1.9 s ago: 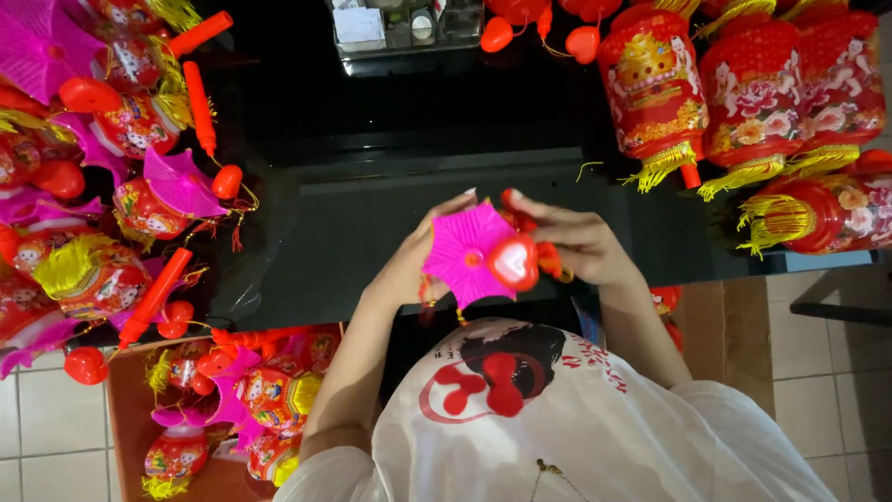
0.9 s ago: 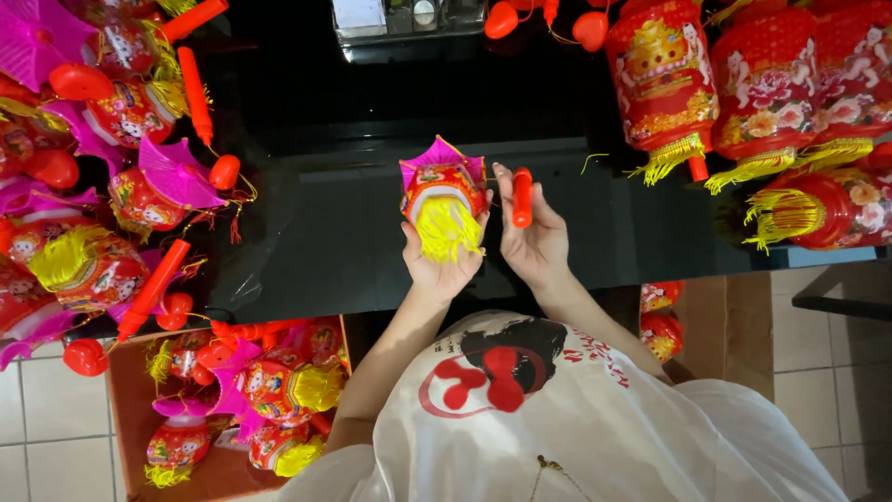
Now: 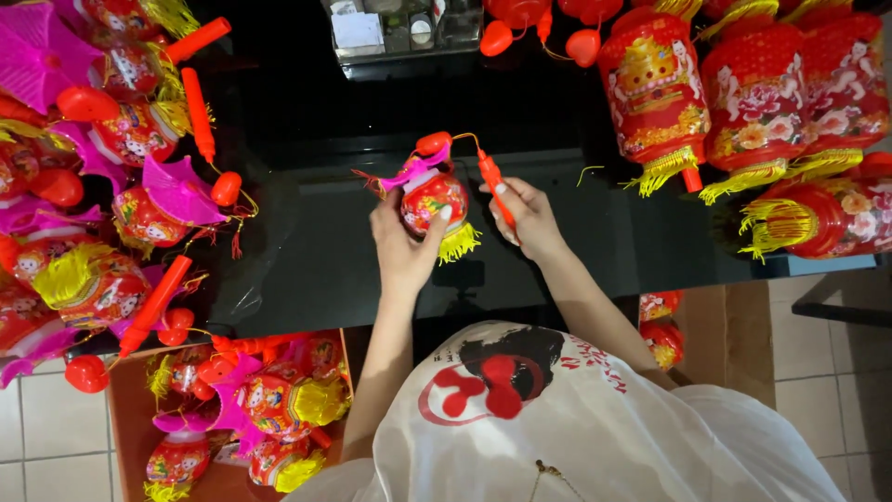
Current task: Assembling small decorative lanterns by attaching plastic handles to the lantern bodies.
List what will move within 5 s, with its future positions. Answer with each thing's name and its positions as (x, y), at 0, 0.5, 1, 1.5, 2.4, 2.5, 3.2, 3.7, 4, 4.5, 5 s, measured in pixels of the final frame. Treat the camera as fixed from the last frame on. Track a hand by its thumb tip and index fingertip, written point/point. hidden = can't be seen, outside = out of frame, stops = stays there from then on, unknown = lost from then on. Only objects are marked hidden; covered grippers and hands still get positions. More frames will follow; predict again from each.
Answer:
small red lantern with pink roof: (433, 199) (373, 189) stops
left hand: (452, 218)/(402, 191) (516, 218)/(481, 178) (472, 169)/(478, 150) (458, 165)/(465, 152) (448, 161)/(450, 148) (446, 161)/(449, 147) (441, 161)/(444, 149) (442, 162)/(445, 150) (442, 160)/(445, 148) (444, 160)/(449, 148) (430, 155)/(441, 144)
right hand: (499, 187)/(485, 186) (508, 196)/(498, 194) (508, 205)/(493, 191) (506, 205)/(512, 177) (509, 192)/(516, 183) (510, 192)/(517, 178) (515, 191)/(514, 194) (519, 193)/(514, 199) (511, 195)/(517, 193) (504, 199)/(504, 200) (505, 204)/(515, 186)

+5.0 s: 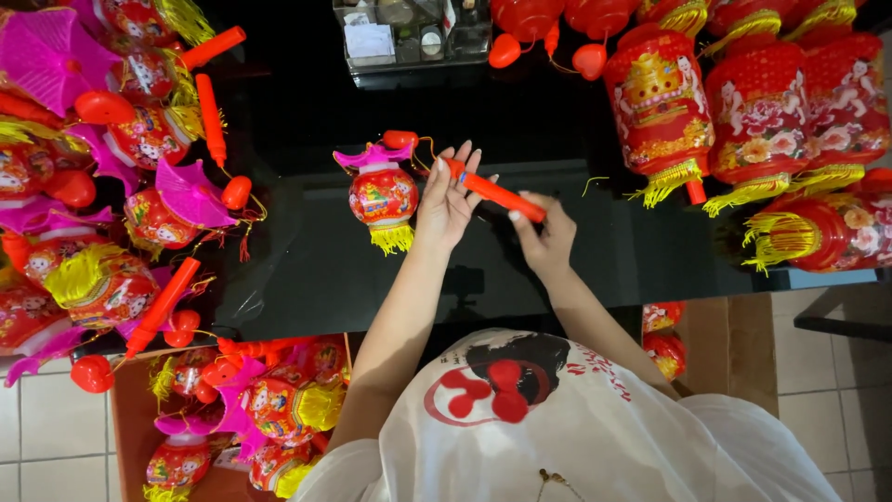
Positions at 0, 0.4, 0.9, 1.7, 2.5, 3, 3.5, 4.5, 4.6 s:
red plastic handle tube: (503, 197) (459, 234) (489, 163) (487, 197) (510, 158) (497, 210) (488, 203) stops
blue and white battery: (461, 177) (445, 194) (470, 219) (468, 198) (489, 154) (478, 159) stops
blue and white battery: hidden hidden (465, 196) hidden (504, 168) stops
left hand: (441, 162)/(452, 152) (429, 160)/(440, 152) (455, 168)/(463, 161) stops
right hand: (515, 212)/(525, 194) (472, 253)/(455, 249) (489, 136)/(489, 130) (468, 206)/(476, 193) (494, 166)/(506, 144) (486, 223)/(495, 210) (488, 214)/(493, 208) (495, 209)/(502, 199) (492, 210)/(501, 199)

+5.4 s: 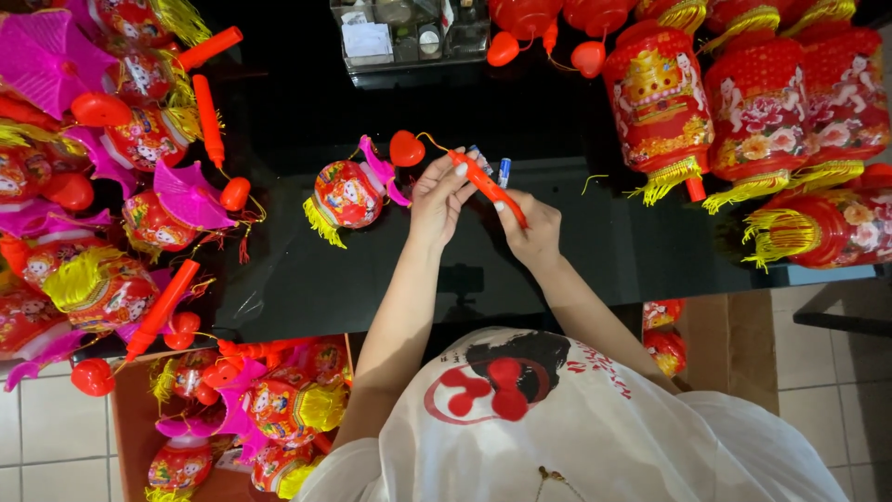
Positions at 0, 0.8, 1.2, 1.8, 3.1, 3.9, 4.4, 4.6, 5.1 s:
small red lantern with pink roof: (350, 192) (350, 192) (350, 192) (350, 192) (350, 192) (350, 192) (394, 268) (347, 294) (131, 480)
red plastic handle tube: (493, 191) (495, 193) (494, 191) (493, 187) (494, 189) (502, 193) (507, 187) (448, 199) (180, 376)
left hand: (466, 168)/(463, 149) (471, 169)/(467, 149) (471, 168)/(467, 148) (471, 168)/(466, 147) (473, 173)/(468, 151) (481, 197)/(469, 168) (441, 333)/(386, 232) (402, 313)/(302, 270) (156, 473)/outside
right hand: (500, 203)/(502, 197) (488, 208)/(506, 190) (485, 205)/(505, 186) (497, 200)/(502, 194) (496, 201)/(502, 193) (495, 210)/(508, 195) (487, 234)/(470, 204) (433, 236)/(412, 236) (191, 416)/(164, 387)

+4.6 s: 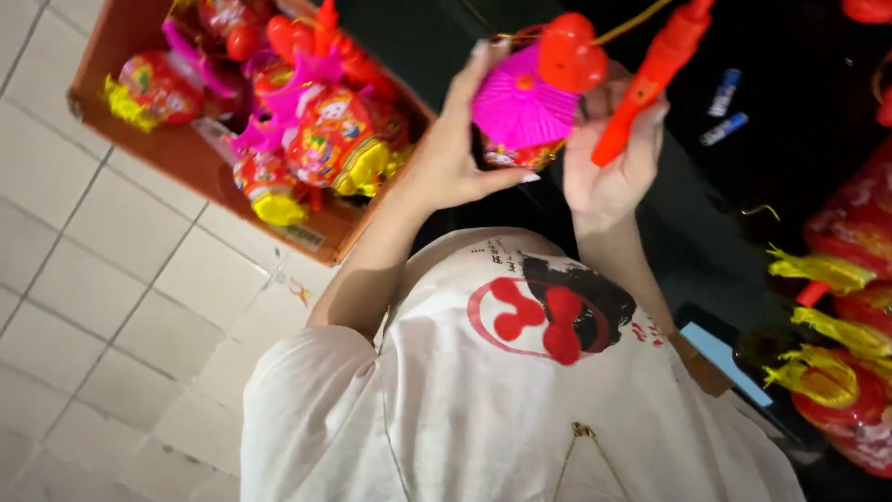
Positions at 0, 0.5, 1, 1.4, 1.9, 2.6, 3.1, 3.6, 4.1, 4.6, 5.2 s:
small red lantern with pink roof: (527, 112) (200, 163) (223, 191) (255, 131) stops
red plastic handle tube: (645, 86) (255, 94) (344, 140) stops
small red lantern with pink roof: outside outside outside outside outside outside outside (731, 187) (722, 162) (727, 100) (675, 63)
left hand: (534, 175)/(482, 52) (218, 173)/(94, 148) (202, 174)/(138, 169) (257, 53)/outside outside outside outside (589, 185)/(618, 136) (667, 119)/(683, 50) (580, 95)/(611, 43) (638, 86)/(669, 9)
right hand: (657, 108)/(627, 95) (268, 140)/(252, 89) (282, 214)/(270, 204) (527, 171)/(501, 155) (594, 163)/(572, 150) (593, 152)/(572, 140) (604, 162)/(582, 145) (555, 241)/(610, 173) (607, 223)/(730, 95) (646, 143)/(701, 100) (626, 145)/(630, 120)

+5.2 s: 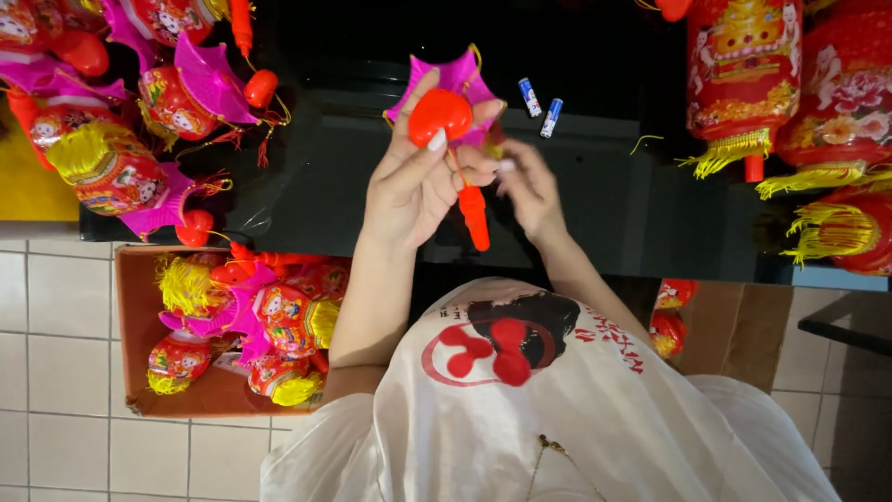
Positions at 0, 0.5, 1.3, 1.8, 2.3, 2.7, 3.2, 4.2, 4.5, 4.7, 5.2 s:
small red lantern with pink roof: (453, 119) (443, 144) (506, 194) (492, 126) (499, 117) (504, 117) (514, 131) (510, 158) (490, 127) (476, 108) (478, 115)
left hand: (443, 142)/(441, 78) (457, 226)/(450, 117) (483, 230)/(473, 117) (460, 130)/(461, 89) (438, 119)/(451, 111) (507, 165)/(465, 123) (432, 138)/(407, 98) (471, 107)/(482, 93) (498, 183)/(482, 105) (485, 148)/(453, 78) (479, 151)/(462, 101)
right hand: (503, 168)/(498, 147) (538, 189)/(544, 163) (599, 118)/(602, 97) (492, 175)/(523, 99) (504, 165)/(533, 98) (494, 166)/(544, 89) (515, 182)/(546, 104) (509, 183)/(542, 90) (500, 173)/(524, 92) (558, 136)/(534, 102) (581, 112)/(550, 100)

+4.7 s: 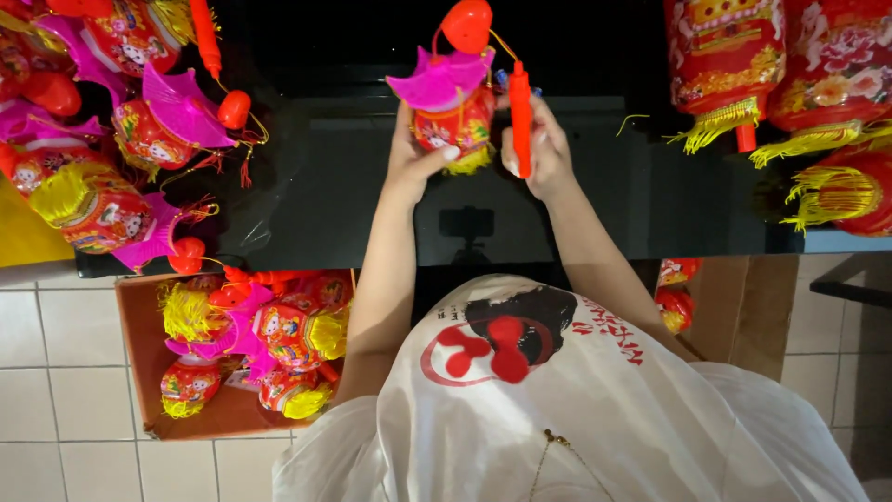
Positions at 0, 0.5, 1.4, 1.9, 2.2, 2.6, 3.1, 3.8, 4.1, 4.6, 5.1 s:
small red lantern with pink roof: (450, 112) (453, 120) (460, 123) (463, 127) (440, 118) (440, 119) (462, 129) (483, 119) (478, 126) (480, 112) (494, 100)
left hand: (464, 152)/(425, 83) (458, 156)/(436, 106) (465, 164)/(440, 106) (465, 168)/(446, 103) (442, 157)/(425, 96) (432, 148)/(419, 92) (462, 163)/(446, 105) (457, 193)/(463, 167) (483, 221)/(502, 179) (489, 194)/(500, 163) (471, 207)/(483, 206)
right hand: (538, 131)/(511, 97) (558, 105)/(526, 95) (528, 133)/(532, 127) (563, 143)/(560, 154) (554, 131)/(533, 154) (550, 108)/(514, 101) (489, 165)/(487, 98) (520, 145)/(494, 131) (505, 150)/(487, 127) (495, 140)/(496, 109) (516, 129)/(511, 111)

